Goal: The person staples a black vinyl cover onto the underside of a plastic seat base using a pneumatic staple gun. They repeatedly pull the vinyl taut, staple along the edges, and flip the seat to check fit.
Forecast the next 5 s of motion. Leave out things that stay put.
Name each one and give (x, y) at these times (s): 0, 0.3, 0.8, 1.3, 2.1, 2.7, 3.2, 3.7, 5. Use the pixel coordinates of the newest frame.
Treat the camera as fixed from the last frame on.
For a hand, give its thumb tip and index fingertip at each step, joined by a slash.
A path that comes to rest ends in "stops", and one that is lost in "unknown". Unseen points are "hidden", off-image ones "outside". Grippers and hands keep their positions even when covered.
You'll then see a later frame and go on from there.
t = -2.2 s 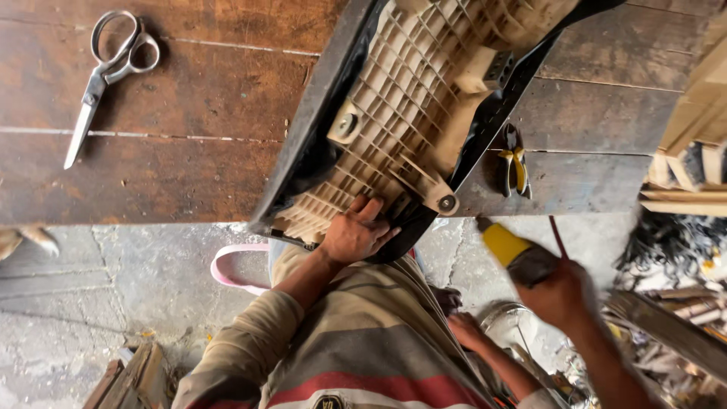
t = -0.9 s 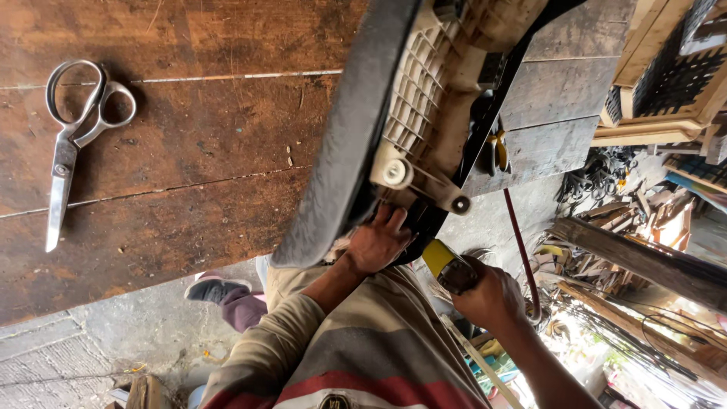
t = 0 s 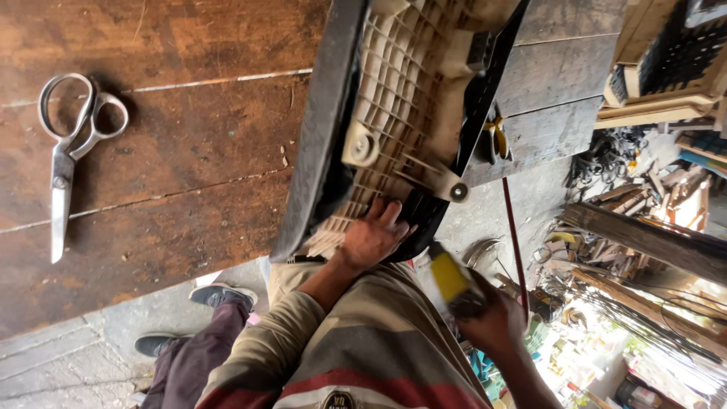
plastic seat base with black vinyl cover: (398, 114) (390, 107) (359, 86) (353, 82) (369, 93) (369, 97) (376, 98) (396, 92) (398, 91)
yellow pneumatic staple gun: (454, 284) (517, 253) (520, 182) (521, 172) (539, 116) (539, 116) (536, 104) (510, 148) (514, 155)
left hand: (411, 233)/(399, 229) (406, 227)/(390, 228) (428, 154)/(395, 154) (410, 157)/(391, 151) (424, 160)/(413, 157) (424, 163)/(413, 164) (429, 161)/(416, 166) (446, 157)/(440, 146) (445, 154)/(437, 142)
right hand: (458, 310)/(470, 267) (506, 270)/(522, 268) (515, 196)/(521, 172) (521, 179)/(535, 154) (439, 167)/(421, 159) (491, 156)/(490, 140) (514, 132)/(538, 103) (508, 174)/(517, 162) (513, 187)/(508, 170)

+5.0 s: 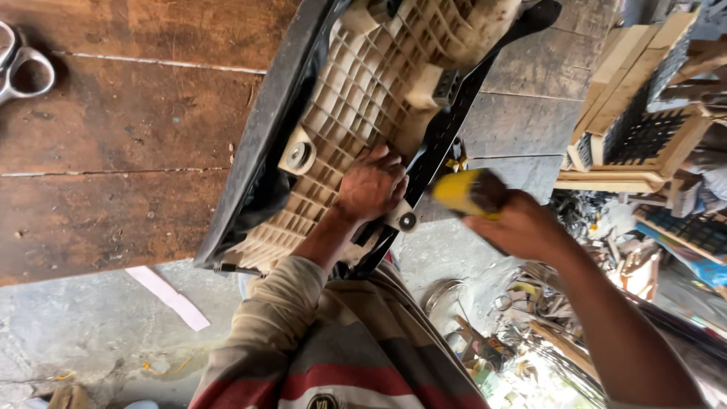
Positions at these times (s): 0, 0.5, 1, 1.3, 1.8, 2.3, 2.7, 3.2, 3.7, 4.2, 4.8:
plastic seat base with black vinyl cover: (369, 114) (376, 82) (352, 71) (352, 67) (311, 279) (275, 253) (251, 241) (264, 248) (277, 233) stops
yellow pneumatic staple gun: (471, 195) (533, 161) (510, 148) (510, 155) (535, 168) stops
left hand: (407, 184)/(402, 171) (409, 152)/(394, 129) (399, 155)/(393, 118) (381, 148)/(375, 98) (288, 348)/(267, 280) (156, 297)/(146, 216) (257, 269)/(253, 180) (447, 177)/(438, 113) (460, 152)/(465, 134) (454, 165)/(437, 138) (445, 129)/(430, 116)
right hand: (467, 227)/(466, 210) (514, 169)/(528, 167) (486, 160)/(519, 123) (498, 177)/(512, 153) (510, 183)/(534, 126) (472, 198)/(456, 143) (440, 179)/(430, 116) (447, 149)/(467, 125) (461, 142)/(478, 132) (469, 154)/(466, 129) (467, 116)/(487, 113)

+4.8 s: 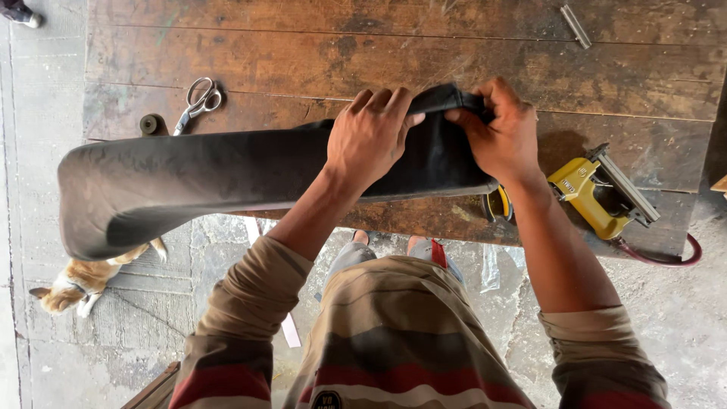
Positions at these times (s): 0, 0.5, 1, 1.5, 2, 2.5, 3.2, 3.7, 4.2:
plastic seat base with black vinyl cover: (273, 168) (281, 181) (305, 216) (323, 227) (322, 229) (328, 219) (320, 209) (299, 212) (323, 176)
left hand: (414, 111)/(400, 101) (419, 127)/(399, 135) (418, 182)/(407, 192) (419, 210)/(412, 218) (430, 212)/(417, 223) (422, 204)/(415, 217) (394, 191)/(393, 190) (271, 280)/(255, 248) (349, 258)/(341, 246)
right hand: (452, 108)/(472, 104) (443, 121)/(452, 123) (425, 174)/(433, 178) (425, 201)/(439, 205) (432, 211)/(442, 214) (377, 256)/(411, 203) (371, 240)/(417, 197) (398, 256)/(433, 208) (413, 195)/(431, 187)

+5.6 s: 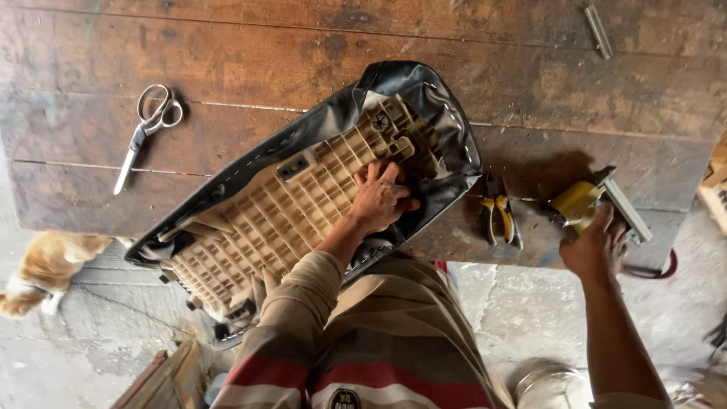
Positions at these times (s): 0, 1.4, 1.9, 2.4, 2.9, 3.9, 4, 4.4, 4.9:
plastic seat base with black vinyl cover: (312, 199) (318, 212) (321, 216) (316, 208) (317, 199) (319, 204) (319, 205) (323, 210) (317, 206)
yellow pneumatic staple gun: (594, 208) (483, 195) (464, 210) (572, 234) (544, 280) (458, 218) (453, 217) (448, 228) (446, 228)
left hand: (420, 207)/(408, 201) (444, 205)/(446, 197) (431, 209)/(444, 198) (442, 230)/(445, 194) (424, 235)/(419, 218) (427, 227)/(419, 225) (424, 228)/(419, 227) (418, 227)/(427, 224) (422, 225)/(433, 215)
right hand: (567, 230)/(598, 202) (470, 213)/(496, 221) (448, 231)/(466, 224) (530, 240)/(553, 204) (517, 293)/(544, 288) (442, 243)/(456, 230) (441, 241)/(458, 229) (433, 249)/(460, 240) (429, 250)/(444, 236)

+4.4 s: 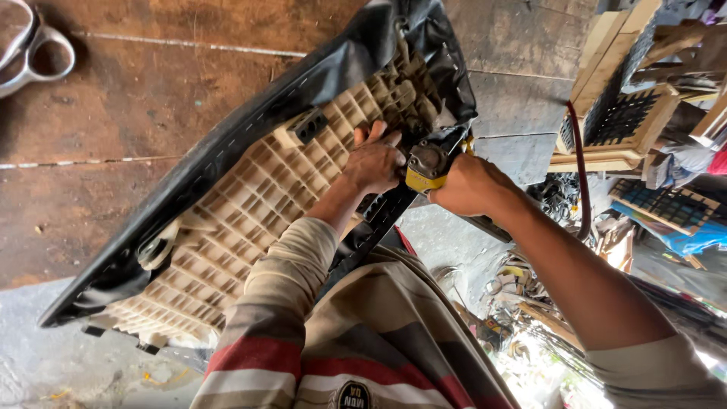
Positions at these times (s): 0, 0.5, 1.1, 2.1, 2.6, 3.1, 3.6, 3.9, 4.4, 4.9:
plastic seat base with black vinyl cover: (278, 182) (272, 178) (269, 169) (297, 167) (303, 187) (303, 188) (281, 200) (264, 210) (275, 222) (281, 222)
yellow pneumatic staple gun: (438, 174) (439, 174) (493, 211) (490, 144) (484, 145) (486, 147) (503, 142) (514, 174) (481, 163) (478, 165)
left hand: (395, 180)/(400, 175) (400, 177)/(404, 165) (426, 138)/(402, 121) (419, 113)/(409, 121) (425, 160)/(400, 153) (419, 153)/(402, 154) (426, 154)/(408, 151) (429, 164)/(418, 155) (440, 161)/(433, 158) (438, 159)/(441, 153)
right hand: (435, 196)/(450, 183) (431, 198)/(434, 182) (482, 227)/(493, 214) (464, 158)/(498, 132) (459, 159)/(490, 134) (462, 161)/(493, 137) (489, 155)/(505, 135) (508, 193)/(508, 179) (476, 182)/(482, 173) (472, 183)/(484, 176)

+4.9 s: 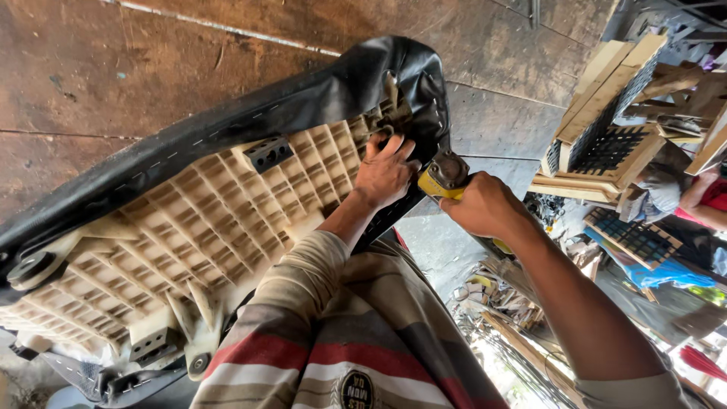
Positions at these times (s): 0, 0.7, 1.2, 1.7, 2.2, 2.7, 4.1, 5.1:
plastic seat base with black vinyl cover: (233, 216) (225, 215) (215, 198) (237, 200) (234, 199) (221, 198) (224, 207) (221, 198)
yellow pneumatic staple gun: (452, 184) (523, 198) (482, 166) (475, 163) (476, 160) (464, 170) (534, 177) (500, 146)
left hand: (412, 171)/(417, 165) (417, 173)/(413, 158) (428, 158)/(398, 157) (410, 151)/(395, 156) (414, 149)/(402, 147) (426, 149)/(416, 142) (426, 155)/(420, 143) (249, 275)/(253, 259)
right hand: (443, 203)/(457, 196) (502, 205)/(504, 193) (469, 179)/(492, 150) (446, 178)/(480, 143) (457, 175)/(482, 146) (452, 189)/(461, 177) (510, 184)/(517, 176) (406, 177)/(437, 135)

